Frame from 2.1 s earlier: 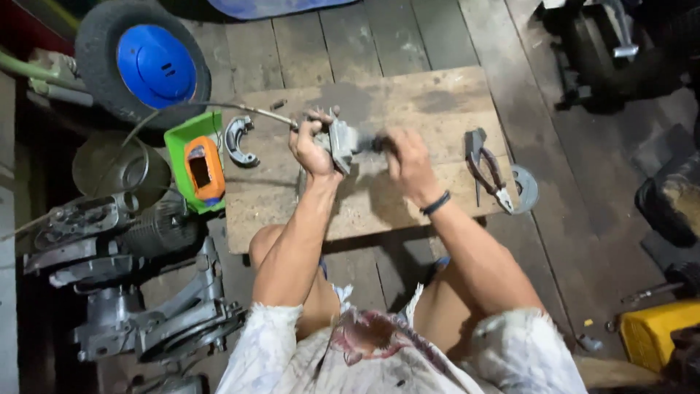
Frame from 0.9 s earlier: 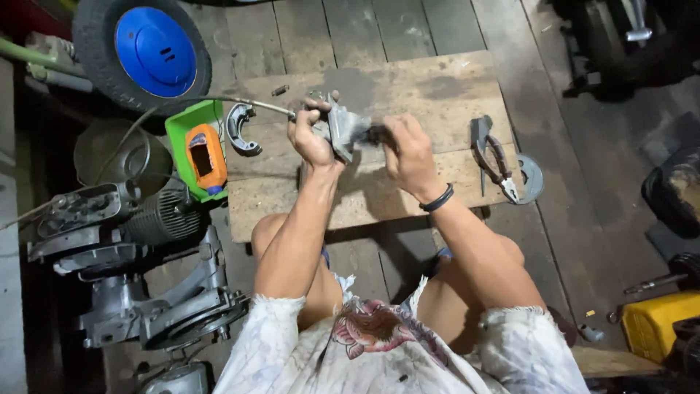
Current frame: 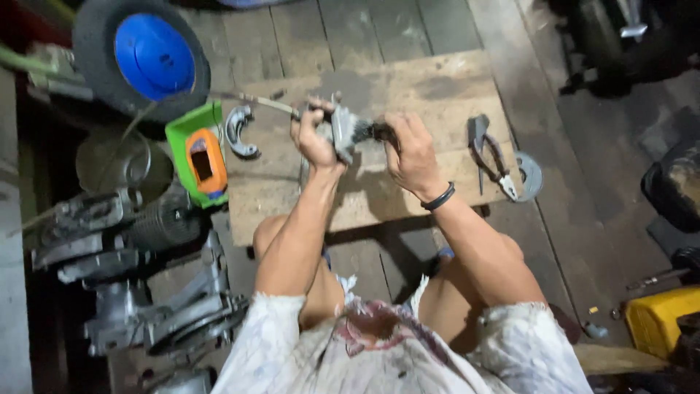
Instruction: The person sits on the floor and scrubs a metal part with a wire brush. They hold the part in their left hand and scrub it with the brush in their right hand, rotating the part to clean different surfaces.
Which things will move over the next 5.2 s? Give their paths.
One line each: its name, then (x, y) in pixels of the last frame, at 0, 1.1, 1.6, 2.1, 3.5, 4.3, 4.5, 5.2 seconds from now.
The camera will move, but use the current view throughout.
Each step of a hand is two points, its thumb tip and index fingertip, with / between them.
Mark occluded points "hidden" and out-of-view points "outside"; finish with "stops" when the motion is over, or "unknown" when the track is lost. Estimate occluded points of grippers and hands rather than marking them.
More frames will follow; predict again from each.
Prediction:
right hand: (385, 134)/(379, 120) (388, 138)/(380, 124) (401, 136)/(397, 120) (402, 134)/(394, 119) (390, 134)/(379, 123) (396, 134)/(389, 117) stops

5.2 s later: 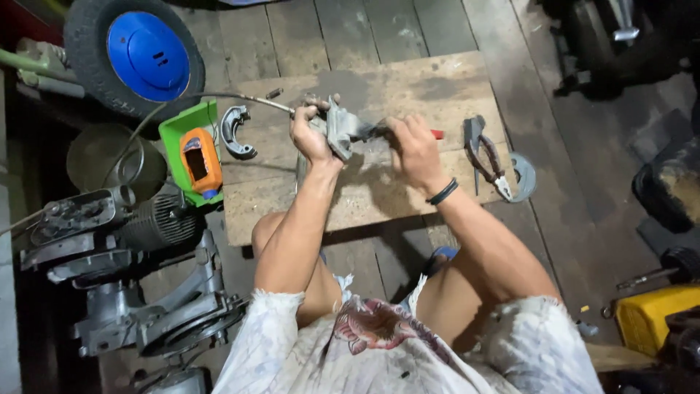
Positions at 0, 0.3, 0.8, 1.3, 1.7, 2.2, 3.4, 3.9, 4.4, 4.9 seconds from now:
red-handled wire brush: (382, 130) (382, 130) (382, 133) (378, 131) (380, 129) (384, 131) (396, 131) (391, 132) (392, 129) (386, 134)
left hand: (316, 106)/(311, 107) (318, 107)/(313, 108) (313, 108)/(310, 106) (321, 105)/(318, 105) (317, 105)/(313, 102) (318, 105)/(314, 101) (331, 108)/(327, 105) stops

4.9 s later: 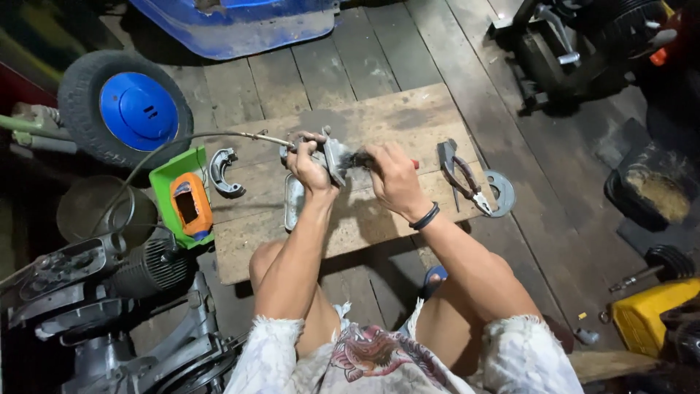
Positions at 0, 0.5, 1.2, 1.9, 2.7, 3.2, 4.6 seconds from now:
left hand: (315, 143)/(311, 140) (313, 142)/(310, 140) (306, 142)/(304, 140) stops

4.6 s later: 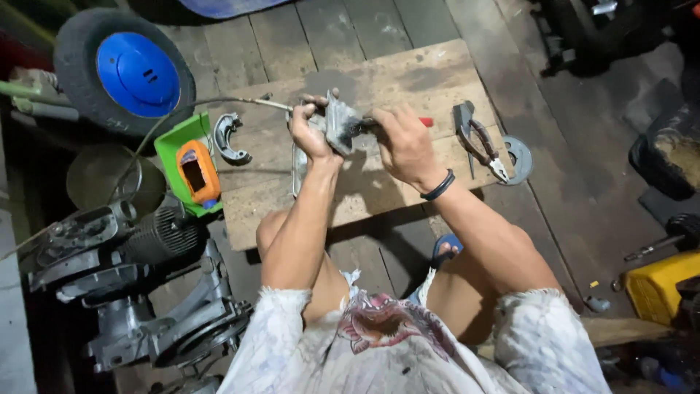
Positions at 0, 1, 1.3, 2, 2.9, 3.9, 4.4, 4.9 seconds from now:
red-handled wire brush: (370, 126) (383, 124) (379, 122) (376, 122) (382, 124) (378, 123) (386, 124) (372, 126)
right hand: (378, 132)/(368, 113) (392, 135)/(384, 112) (389, 134)/(382, 110) (383, 130)/(378, 110) (390, 129)/(382, 112) (388, 130)/(379, 112) (397, 128)/(387, 113) (379, 133)/(371, 114)

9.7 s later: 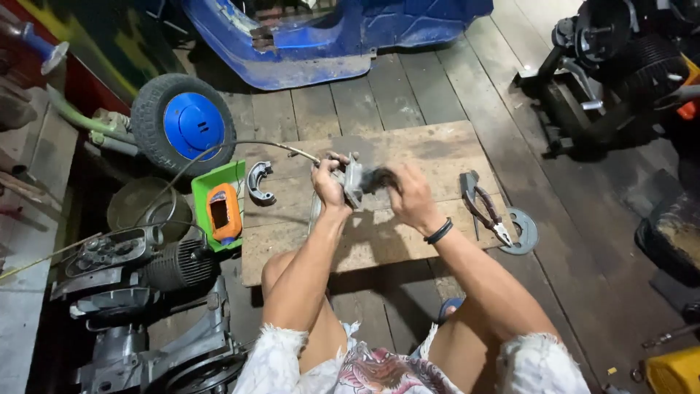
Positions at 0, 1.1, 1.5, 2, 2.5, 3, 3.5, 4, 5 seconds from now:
red-handled wire brush: (383, 178) (387, 175) (389, 178) (385, 175) (387, 175) (384, 174) (387, 176) (386, 173) (433, 167)
left hand: (339, 159)/(338, 157) (341, 158)/(340, 157) (335, 156)/(334, 155) (342, 159)/(343, 157) (337, 156)/(335, 155) (338, 157)/(335, 158) (339, 160)/(338, 157) (339, 159)/(338, 157) (320, 159)/(320, 160)
right hand: (387, 182)/(382, 167) (394, 181)/(391, 165) (396, 183)/(390, 169) (391, 179)/(386, 166) (394, 180)/(387, 166) (388, 180)/(384, 166) (394, 184)/(389, 167) (391, 180)/(386, 164) (432, 155)/(434, 140)

